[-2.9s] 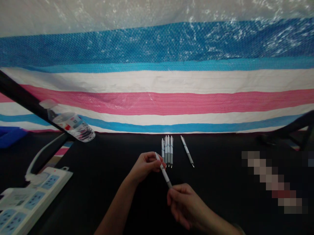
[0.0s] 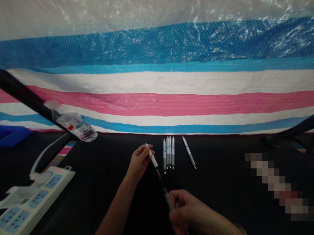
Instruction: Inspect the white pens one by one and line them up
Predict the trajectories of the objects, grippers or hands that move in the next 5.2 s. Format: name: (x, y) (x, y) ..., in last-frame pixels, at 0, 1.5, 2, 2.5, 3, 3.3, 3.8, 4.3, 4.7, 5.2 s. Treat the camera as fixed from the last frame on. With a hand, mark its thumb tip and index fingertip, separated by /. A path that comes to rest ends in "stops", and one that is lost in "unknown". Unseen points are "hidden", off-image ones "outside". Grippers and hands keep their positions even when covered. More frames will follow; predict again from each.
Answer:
white pen with grey grip: (159, 175) (163, 174) (163, 175) (163, 174) (162, 173) (162, 172) (161, 167) (162, 166) (160, 164) (159, 162)
left hand: (150, 147)/(152, 147) (160, 159)/(159, 159) (159, 158)/(159, 159) (160, 158)/(159, 158) (158, 158)/(158, 158) (157, 160)/(158, 160) (163, 156)/(159, 142) (163, 155)/(158, 146) (160, 153)/(155, 144) (160, 150)/(153, 141)
right hand: (169, 220)/(169, 210) (170, 195)/(167, 198) (170, 188)/(165, 202) (169, 188)/(165, 197) (172, 187)/(167, 201) (172, 192)/(172, 204) (173, 182)/(166, 186) (174, 179)/(168, 186) stops

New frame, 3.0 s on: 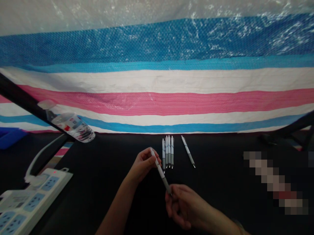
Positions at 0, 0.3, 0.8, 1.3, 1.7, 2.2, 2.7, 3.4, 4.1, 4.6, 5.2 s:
white pen with grey grip: (161, 173) (162, 172) (160, 167) (161, 165) (159, 163) (158, 161) (165, 153) stops
white pen with grey grip: (188, 151) (188, 151) (188, 151) (188, 151) (188, 151) (188, 151) (188, 151) (188, 151) (188, 152) (180, 177) (174, 187)
left hand: (157, 157)/(156, 158) (156, 159)/(157, 160) (162, 156)/(158, 142) (162, 155)/(157, 145) (159, 152)/(153, 144) (158, 150)/(152, 141) (161, 150)/(159, 143) (168, 170)/(175, 159) (160, 176)/(165, 163) (170, 189)/(165, 163) (166, 189)/(160, 190)
right hand: (171, 186)/(166, 200) (171, 191)/(171, 204) (172, 182)/(165, 186) (173, 178)/(167, 185) (173, 178)/(167, 185) (173, 178)/(167, 185) (173, 179)/(168, 185) (175, 178)/(171, 184) (192, 161)/(193, 167) (203, 177)/(201, 194) (192, 183)/(188, 194)

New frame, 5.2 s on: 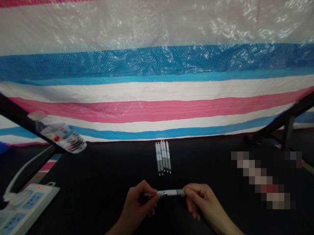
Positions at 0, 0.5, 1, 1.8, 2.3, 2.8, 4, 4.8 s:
white pen with grey grip: (167, 193) (169, 188) (167, 189) (166, 187) (165, 185) (163, 180) (164, 187) (164, 187)
left hand: (158, 196)/(153, 197) (158, 193)/(156, 188) (155, 188)/(153, 190) (152, 186)/(151, 188) (148, 182)/(147, 188) (144, 177)/(142, 183) (155, 186)/(153, 189) (155, 184)/(153, 187)
right hand: (183, 187)/(181, 199) (184, 186)/(180, 193) (185, 185)/(185, 195) (185, 183)/(188, 198) (186, 186)/(187, 188) (193, 181)/(196, 184) (184, 189)/(180, 189) (182, 191)/(179, 192)

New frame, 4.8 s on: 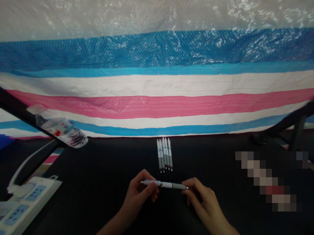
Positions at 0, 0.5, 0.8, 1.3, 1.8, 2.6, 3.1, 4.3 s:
white pen with grey grip: (165, 185) (160, 180) (157, 181) (157, 183) (157, 182) (154, 182) (153, 162) (157, 155)
left hand: (157, 181)/(154, 184) (158, 178)/(156, 176) (157, 174)/(152, 157) (158, 174)/(151, 159) (157, 173)/(149, 159) (153, 171)/(146, 157) (154, 154)/(149, 141) (164, 175)/(167, 159)
right hand: (184, 189)/(180, 190) (175, 196)/(172, 196) (171, 203)/(165, 198) (172, 202)/(165, 198) (172, 201)/(166, 196) (172, 200)/(166, 196) (172, 197)/(167, 194) (172, 171)/(163, 159)

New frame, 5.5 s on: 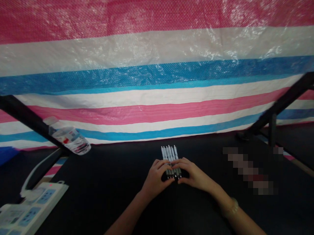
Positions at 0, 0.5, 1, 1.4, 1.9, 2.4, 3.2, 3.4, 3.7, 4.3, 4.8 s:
left hand: (172, 179)/(174, 171) (173, 181)/(172, 169) (171, 177)/(171, 166) (157, 165)/(161, 164) (157, 169)/(165, 164) (157, 168)/(165, 164) (158, 169)/(168, 157) (159, 168)/(169, 160) (159, 168)/(166, 170) (164, 169)/(170, 164) (164, 163)/(165, 163)
right hand: (176, 185)/(170, 170) (176, 181)/(173, 172) (176, 179)/(173, 170) (181, 173)/(180, 160) (181, 174)/(178, 157) (181, 175)/(177, 158) (186, 161)/(182, 155) (188, 159)/(184, 155) (186, 159)/(183, 158) (171, 178)/(170, 188) (167, 182)/(169, 194)

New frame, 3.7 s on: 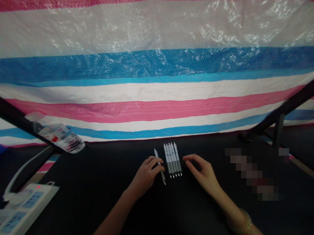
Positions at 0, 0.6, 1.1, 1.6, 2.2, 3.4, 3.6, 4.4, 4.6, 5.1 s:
white pen with grey grip: (160, 167) (166, 165) (162, 170) (162, 170) (161, 173) (161, 174) (161, 175) (158, 175) (161, 176) (162, 176)
left hand: (157, 169)/(165, 171) (163, 172)/(169, 166) (163, 165)/(164, 165) (163, 165)/(164, 165) (161, 164)/(163, 163) (161, 164)/(161, 163) (160, 163)/(161, 162) (153, 158)/(154, 158) (160, 168)/(160, 166) (163, 172)/(163, 170)
right hand: (187, 161)/(183, 159) (170, 182)/(169, 192) (166, 187)/(168, 198) (165, 188)/(166, 200) (166, 185)/(162, 194) (166, 190)/(161, 195) (166, 202)/(164, 200) (166, 212)/(167, 204) (165, 206)/(166, 200) (165, 199)/(169, 198)

